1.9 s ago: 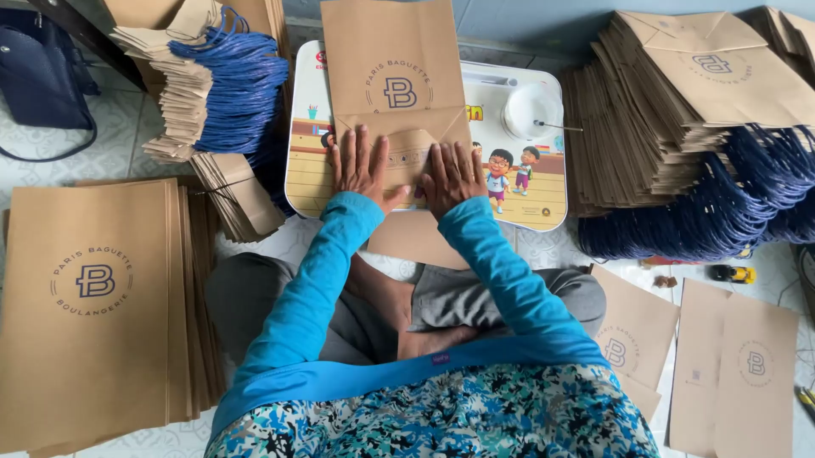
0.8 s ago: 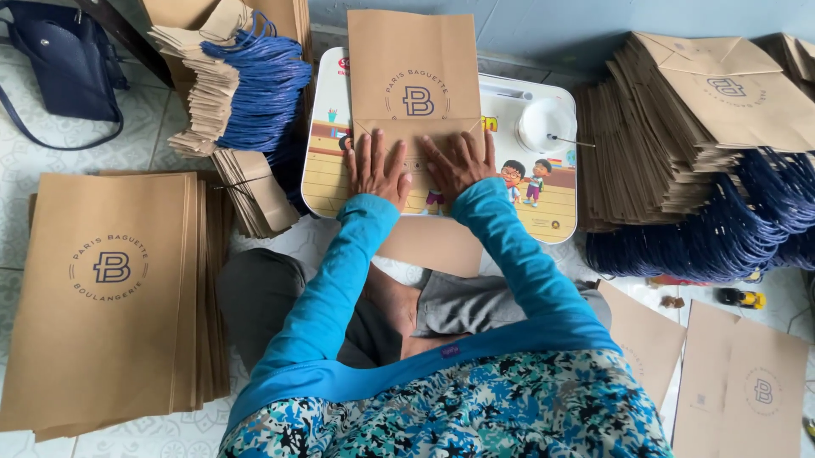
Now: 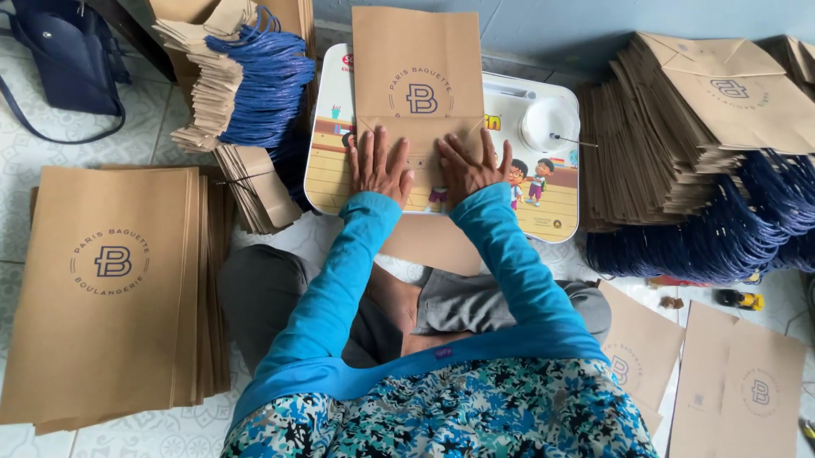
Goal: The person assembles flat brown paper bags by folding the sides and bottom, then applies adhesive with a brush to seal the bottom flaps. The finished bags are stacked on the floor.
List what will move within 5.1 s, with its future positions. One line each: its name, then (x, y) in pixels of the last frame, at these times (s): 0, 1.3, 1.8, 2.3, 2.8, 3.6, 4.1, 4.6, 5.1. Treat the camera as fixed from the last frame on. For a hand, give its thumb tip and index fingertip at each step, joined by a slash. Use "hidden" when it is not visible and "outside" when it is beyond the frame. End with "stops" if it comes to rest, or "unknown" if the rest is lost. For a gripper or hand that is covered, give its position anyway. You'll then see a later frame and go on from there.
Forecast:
brown paper bag with logo: (419, 102) (420, 103) (418, 103) (419, 107) (416, 104) (412, 104) (413, 120) (613, 236) (703, 379)
left hand: (411, 173)/(404, 140) (409, 171)/(404, 138) (362, 212)/(361, 178) (407, 171)/(402, 142) (400, 178)/(398, 148) (399, 173)/(387, 141) (381, 156)/(349, 121) (484, 292)/(477, 270) (616, 403)/(598, 354)
right hand: (446, 161)/(442, 141) (444, 178)/(440, 164) (401, 173)/(412, 136) (393, 182)/(417, 132) (488, 186)/(489, 153) (448, 133)/(474, 106) (442, 142)/(483, 104) (619, 281)/(662, 266) (683, 412)/(710, 417)

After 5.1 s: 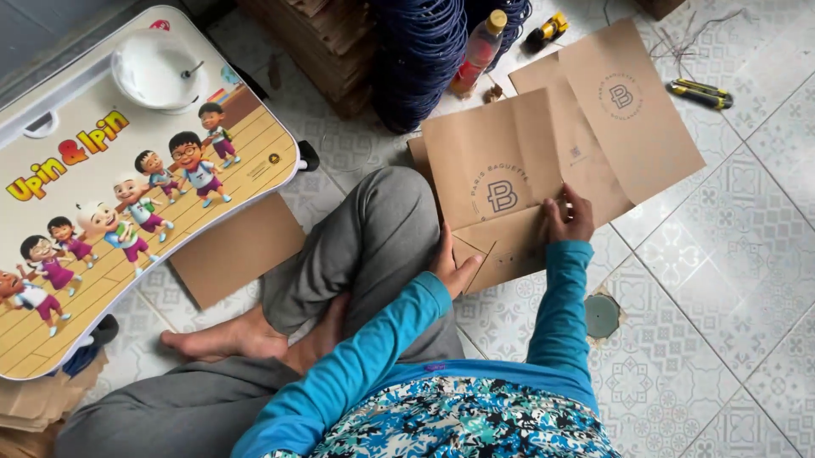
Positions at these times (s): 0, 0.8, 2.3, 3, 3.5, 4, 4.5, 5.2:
brown paper bag with logo: (499, 188) (439, 247) stops
brown paper bag with logo: outside outside outside (171, 266) (154, 266) (135, 276) (162, 231) (179, 246)
left hand: (479, 254)/(446, 221) (428, 272)/(422, 253) outside outside (184, 427)/(21, 361) (158, 433)/outside outside (12, 390)/(44, 414)
right hand: (548, 198)/(569, 182) (479, 204)/(494, 209) outside (189, 353)/(173, 330) (222, 397)/(180, 313) outside (161, 414)/(95, 449) (178, 310)/(61, 297)

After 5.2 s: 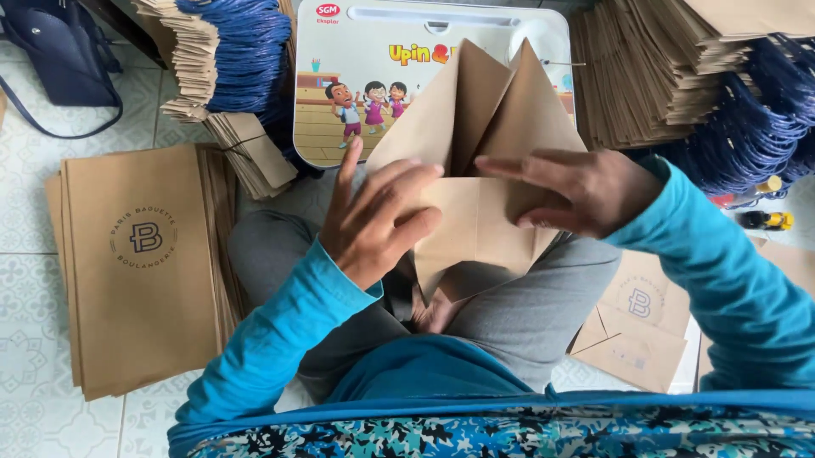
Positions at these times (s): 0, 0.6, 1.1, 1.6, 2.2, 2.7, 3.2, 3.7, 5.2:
brown paper bag with logo: (474, 178) (491, 175) (501, 176) (474, 167) (464, 160) (466, 169) (494, 225) (517, 253) (473, 206)
left hand: (421, 192)/(428, 221) (456, 243)/(465, 231) (440, 230)/(449, 244) (466, 231)/(463, 234) (495, 262)/(483, 220) (468, 250)/(476, 234) (433, 195)/(405, 213) (475, 217)/(488, 200) (416, 267)/(406, 282)
right hand: (521, 224)/(488, 164) (507, 269)/(489, 222) (505, 257)/(491, 244) (494, 255)/(489, 243) (494, 231)/(484, 212) (505, 230)/(498, 216) (544, 305)/(534, 263) (507, 184)/(512, 187) (527, 295)/(527, 283)

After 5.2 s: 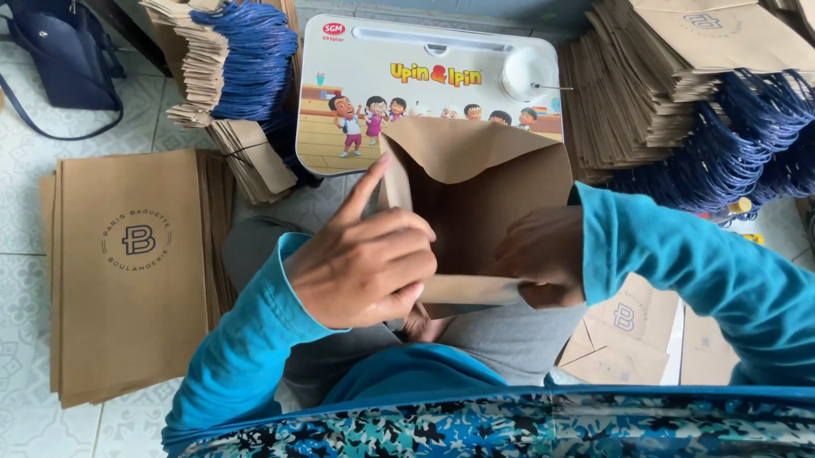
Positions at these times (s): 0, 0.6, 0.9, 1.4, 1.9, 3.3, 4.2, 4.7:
brown paper bag with logo: (474, 210) (483, 195) (524, 211) (519, 213) (509, 209) (505, 203) (492, 199) (458, 170)
left hand: (421, 263)/(411, 277) (475, 302)/(477, 263) (456, 265)/(470, 270) (450, 247)/(461, 246) (462, 267)/(439, 230) (474, 246)/(463, 261) (467, 230)/(466, 257) (506, 277)/(476, 237)
right hand: (523, 297)/(522, 287) (537, 260)/(499, 201) (560, 296)/(510, 229) (550, 257)/(497, 190) (563, 273)/(525, 246) (504, 262)/(487, 247) (537, 236)/(511, 219) (497, 237)/(503, 225)

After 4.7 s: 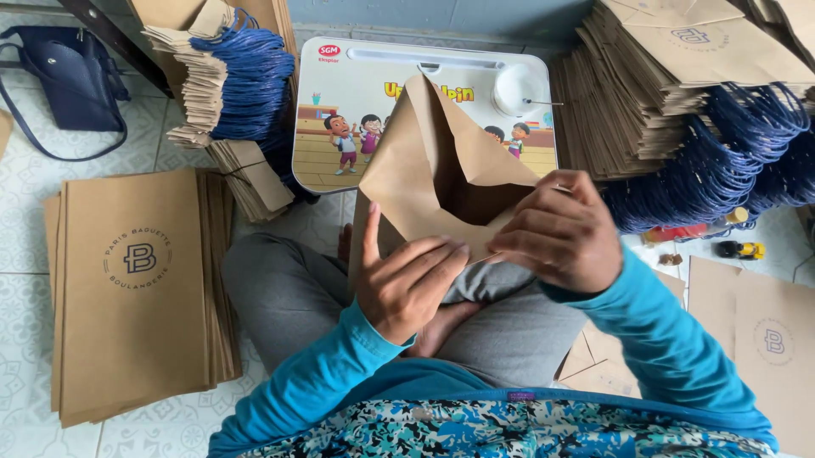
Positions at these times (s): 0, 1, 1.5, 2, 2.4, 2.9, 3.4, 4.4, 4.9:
brown paper bag with logo: (446, 191) (500, 320) (491, 319) (398, 275) (402, 70) (419, 114) (414, 124) stops
left hand: (495, 294)/(465, 255) (445, 245)/(466, 241) (431, 255)/(448, 249) (388, 327)/(406, 284) (354, 192)/(367, 182) (361, 168)/(356, 114) (368, 160)/(366, 143) (352, 148)/(359, 149) (359, 142)/(349, 148)
right hand: (485, 255)/(491, 243) (486, 221)/(490, 209) (501, 208)/(495, 206) (477, 212)/(454, 188) (507, 142)/(520, 126) (470, 172)/(474, 120) (468, 155)/(467, 143) (467, 158)/(463, 148) (472, 137)/(486, 148)

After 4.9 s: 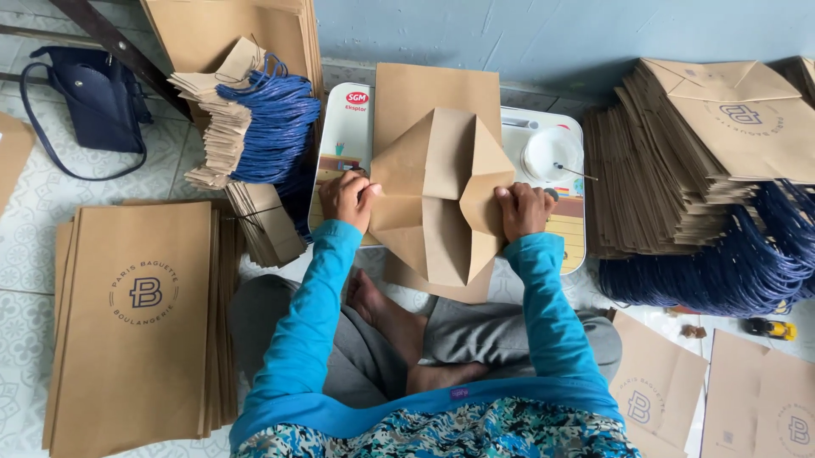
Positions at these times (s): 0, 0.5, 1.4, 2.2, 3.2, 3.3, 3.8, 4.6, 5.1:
brown paper bag with logo: (438, 172) (434, 172) (436, 170) (435, 170) (437, 181) (439, 179) (438, 176) (441, 155) (440, 152)
rectangular cardboard insert: (439, 282) (439, 282) (439, 282) hidden (446, 285) (444, 284) (434, 280) (437, 201) (430, 200)
left hand: (379, 186)/(367, 191) (387, 210)/(386, 187) (386, 189)/(387, 156) (422, 197)/(410, 164) (430, 217)/(405, 175) (428, 218)/(405, 175) (409, 205)/(395, 164) (389, 204)/(379, 152) (389, 201)/(379, 152)
right hand: (496, 188)/(509, 200) (491, 197)/(507, 188) (478, 194)/(493, 160) (426, 217)/(430, 180) (450, 288)/(453, 257) (440, 295)/(451, 240) (447, 288)/(452, 242) (469, 238)/(459, 187) (444, 234)/(437, 193)

